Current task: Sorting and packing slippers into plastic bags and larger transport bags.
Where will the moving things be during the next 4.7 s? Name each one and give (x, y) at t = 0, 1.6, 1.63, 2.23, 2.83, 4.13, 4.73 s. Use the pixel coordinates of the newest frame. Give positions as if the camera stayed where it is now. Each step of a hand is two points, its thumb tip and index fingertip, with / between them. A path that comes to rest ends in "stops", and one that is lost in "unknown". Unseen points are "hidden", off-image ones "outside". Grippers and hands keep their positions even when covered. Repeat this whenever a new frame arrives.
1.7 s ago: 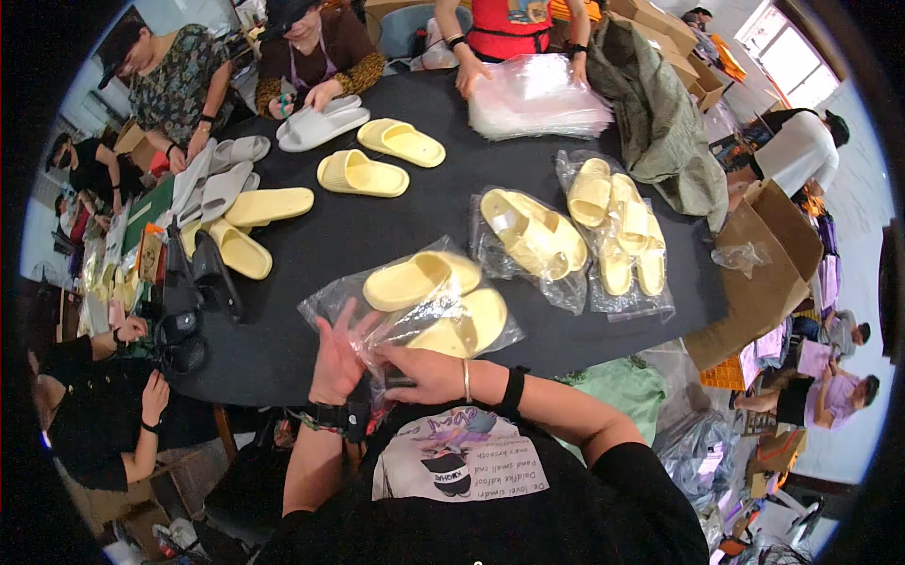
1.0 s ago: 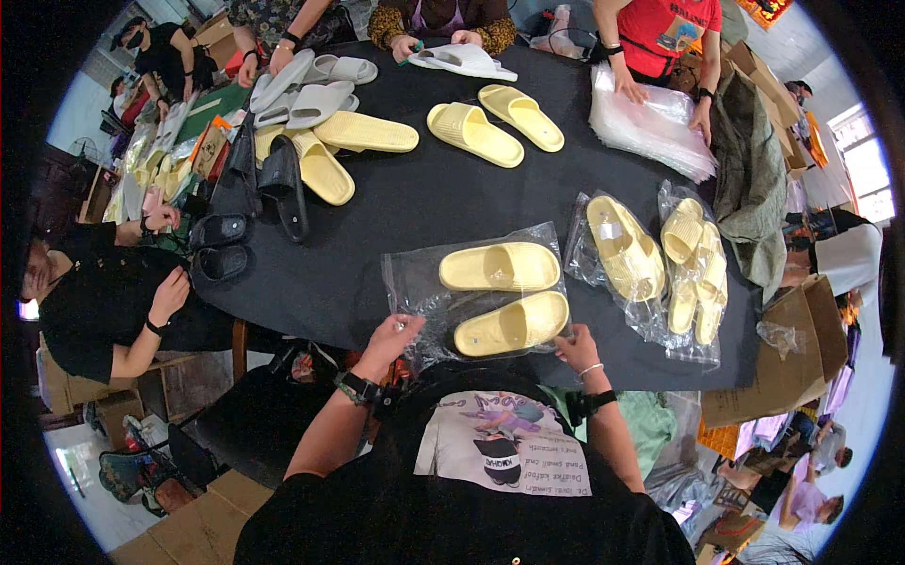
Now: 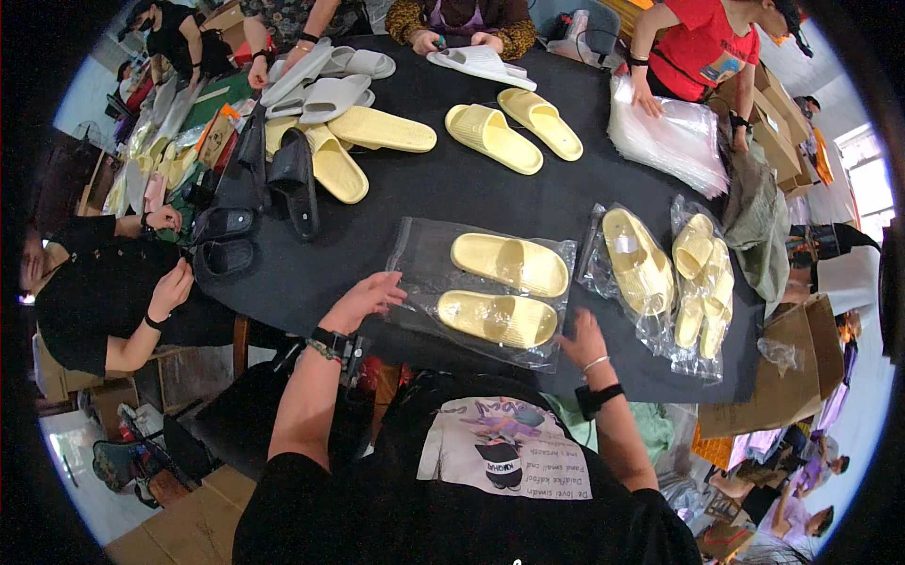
pair of yellow slippers: (503, 290) (503, 291) (503, 290) (355, 271) (439, 260) (535, 284) (381, 262)
left hand: (395, 283)/(398, 278) (493, 309)/(514, 282) (496, 309)/(514, 285) (346, 279)/(345, 276) (415, 289)/(418, 272) (533, 289)/(529, 284) (376, 262)/(369, 263)
right hand: (557, 341)/(577, 311) (552, 347)/(569, 273) (552, 347)/(569, 274) unknown

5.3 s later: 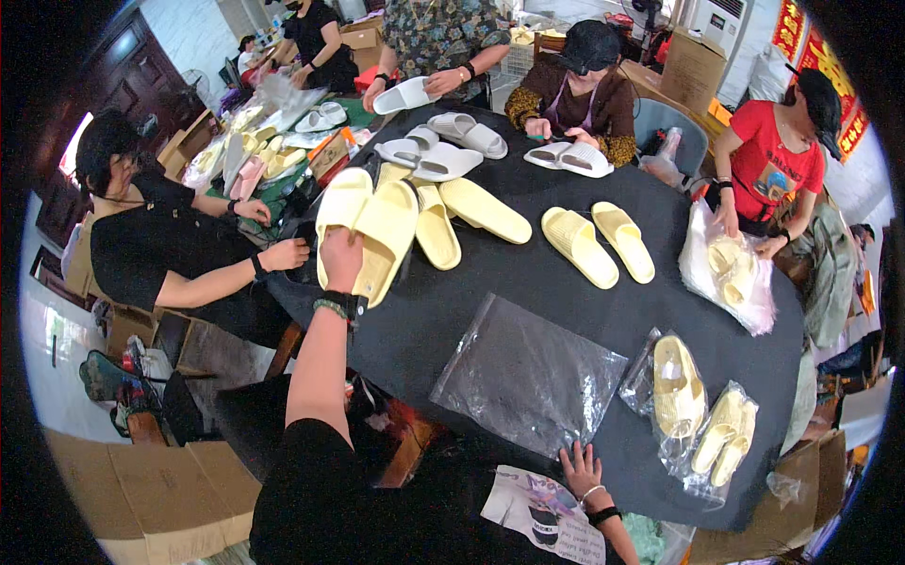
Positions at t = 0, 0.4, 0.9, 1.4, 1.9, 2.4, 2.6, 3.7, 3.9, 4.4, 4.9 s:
pair of yellow slippers: (366, 233) (345, 211) (379, 229) stops
pair of yellow slippers: (677, 386) (677, 386) (677, 386) (672, 404) (680, 420) (560, 363) (533, 369) (526, 377) (528, 378) (522, 378) (536, 361)
clear plastic bag with white label: (666, 394) (666, 394) (666, 394) (663, 408) (681, 425) (570, 377) (543, 384) (543, 388) (548, 389) (552, 392) (554, 377)
left hand: (359, 236)/(350, 242) (394, 247)/(393, 248) (432, 272)/(424, 253) (611, 402)/(609, 379) (663, 393)/(668, 391) (491, 369)/(500, 369) (460, 341)/(471, 351) (472, 344)/(478, 346) (473, 339)/(480, 354) (484, 334)/(491, 334) (477, 371)/(483, 361)
right hand: (569, 471)/(561, 450) (563, 478)/(564, 449) (685, 415)/(713, 421) (682, 443)/(673, 443) (685, 464)/(701, 456) (612, 417)/(616, 406) (577, 423)/(589, 417) (568, 464)/(581, 446) (590, 439)/(601, 426) (600, 373)/(614, 365) (576, 424)/(611, 366)

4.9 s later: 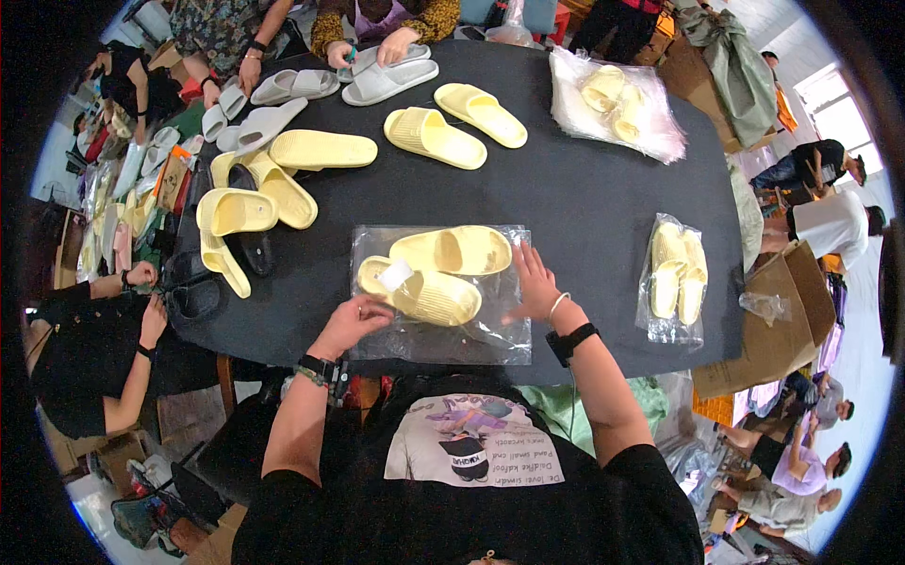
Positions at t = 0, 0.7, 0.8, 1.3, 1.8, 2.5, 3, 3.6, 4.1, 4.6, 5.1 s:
pair of yellow slippers: (436, 274) (436, 276) (438, 276) (444, 281) (333, 290) (370, 321) (345, 316) (464, 282) (444, 277) (277, 183) (241, 176)
left hand: (379, 313)/(382, 299) (380, 298)/(394, 271) (390, 295)/(407, 269) (440, 287)/(457, 274) (330, 298)/(332, 290) (377, 338)/(380, 322) (348, 325)/(346, 314) (474, 286)/(475, 282) (449, 275)/(452, 268) (266, 190)/(267, 183) (396, 254)/(383, 211)
right hand: (508, 319)/(517, 246) (510, 336)/(516, 258) (510, 337)/(517, 259) (507, 340)/(515, 261) (506, 339)/(512, 261) (490, 340)/(508, 290) (498, 362)/(505, 297) (502, 358)/(506, 311) (506, 358)/(508, 305) (507, 354)/(516, 302) (506, 353)/(515, 299)

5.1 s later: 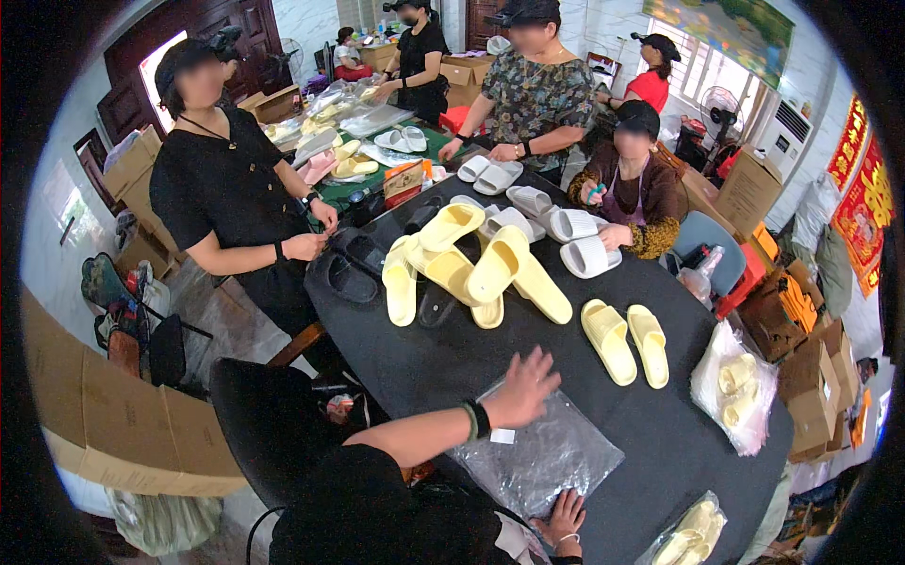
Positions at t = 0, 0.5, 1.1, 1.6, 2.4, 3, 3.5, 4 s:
pair of yellow slippers: (693, 538) (693, 538) (693, 538) (694, 534) (534, 456) stops
clear plastic bag: (686, 538) (686, 538) (686, 538) (695, 540) (532, 448) stops
left hand: (537, 405)/(555, 371) (494, 491)/(535, 456) unknown
right hand: (528, 523)/(567, 493) (523, 527)/(561, 490) outside/(662, 559) (709, 546)/(708, 548) (638, 448)/(652, 435) (593, 449)/(598, 455) (610, 443)/(606, 453) (617, 443)/(608, 452)

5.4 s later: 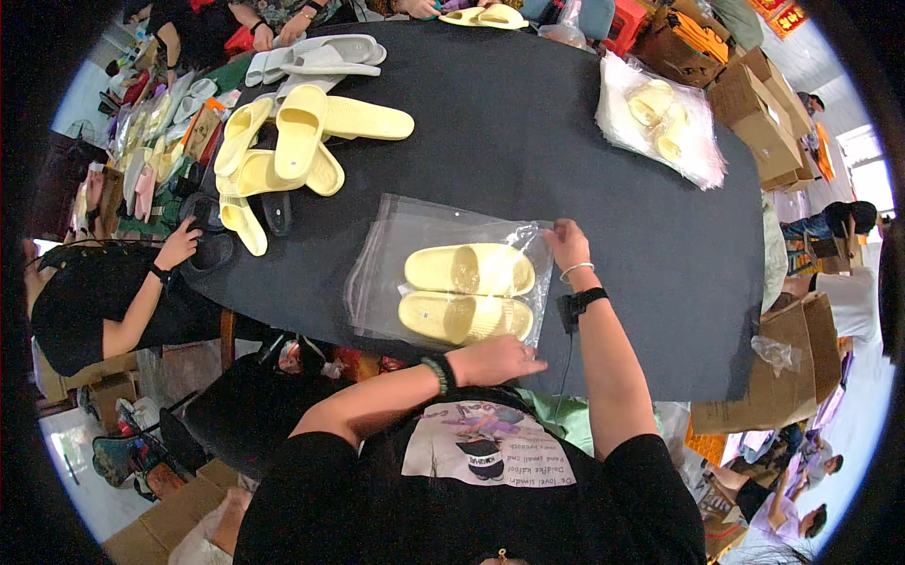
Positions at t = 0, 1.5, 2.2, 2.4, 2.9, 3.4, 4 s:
pair of yellow slippers: (468, 294) (470, 291) (306, 263) (292, 241) (483, 280) (377, 274) (238, 144)
left hand: (524, 372)/(534, 366) (461, 311)/(472, 288) (297, 268)/(294, 264) (284, 258)/(277, 248) (484, 288)/(474, 286) (374, 280)/(366, 280) (239, 155)/(228, 159)
right hand: (546, 233)/(554, 228) (527, 350)/(540, 273) (519, 347)/(528, 269) unknown

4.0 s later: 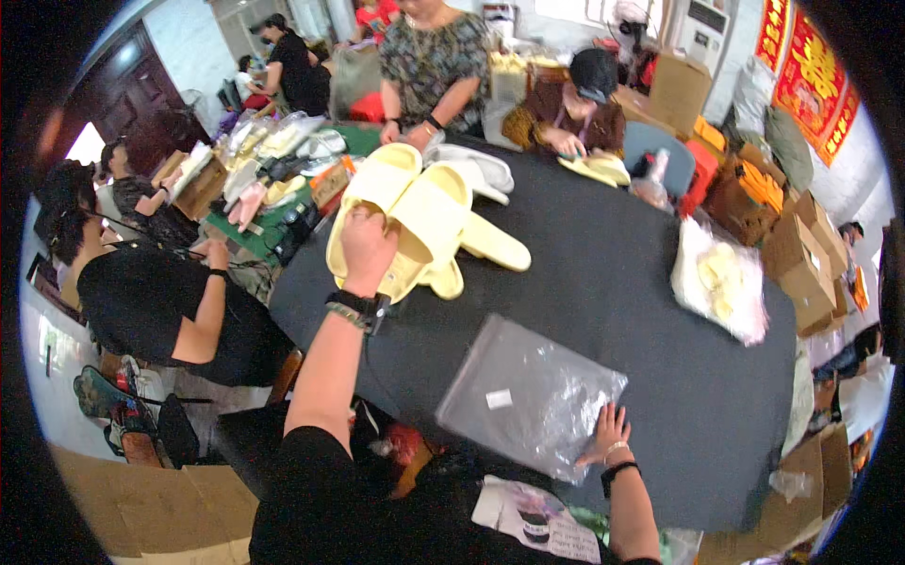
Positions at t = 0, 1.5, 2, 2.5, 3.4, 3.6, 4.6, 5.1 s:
pair of yellow slippers: (400, 223) (371, 272) stops
green woven sack: (587, 528) (587, 528) (587, 528) (585, 541) (582, 548) stops
left hand: (398, 233)/(385, 231) (586, 470)/(618, 448) (605, 539)/(621, 538) (587, 559)/(612, 556) (577, 537)/(580, 502) (550, 516)/(573, 477) (552, 532)/(551, 509) (554, 532)/(549, 514)
right hand: (579, 470)/(608, 406) (597, 563)/(605, 559) (595, 542)/(614, 540) (569, 558)/(573, 557) (546, 536)/(551, 527) (508, 546)/(516, 520) (558, 544)/(560, 552) (582, 534)/(576, 544)

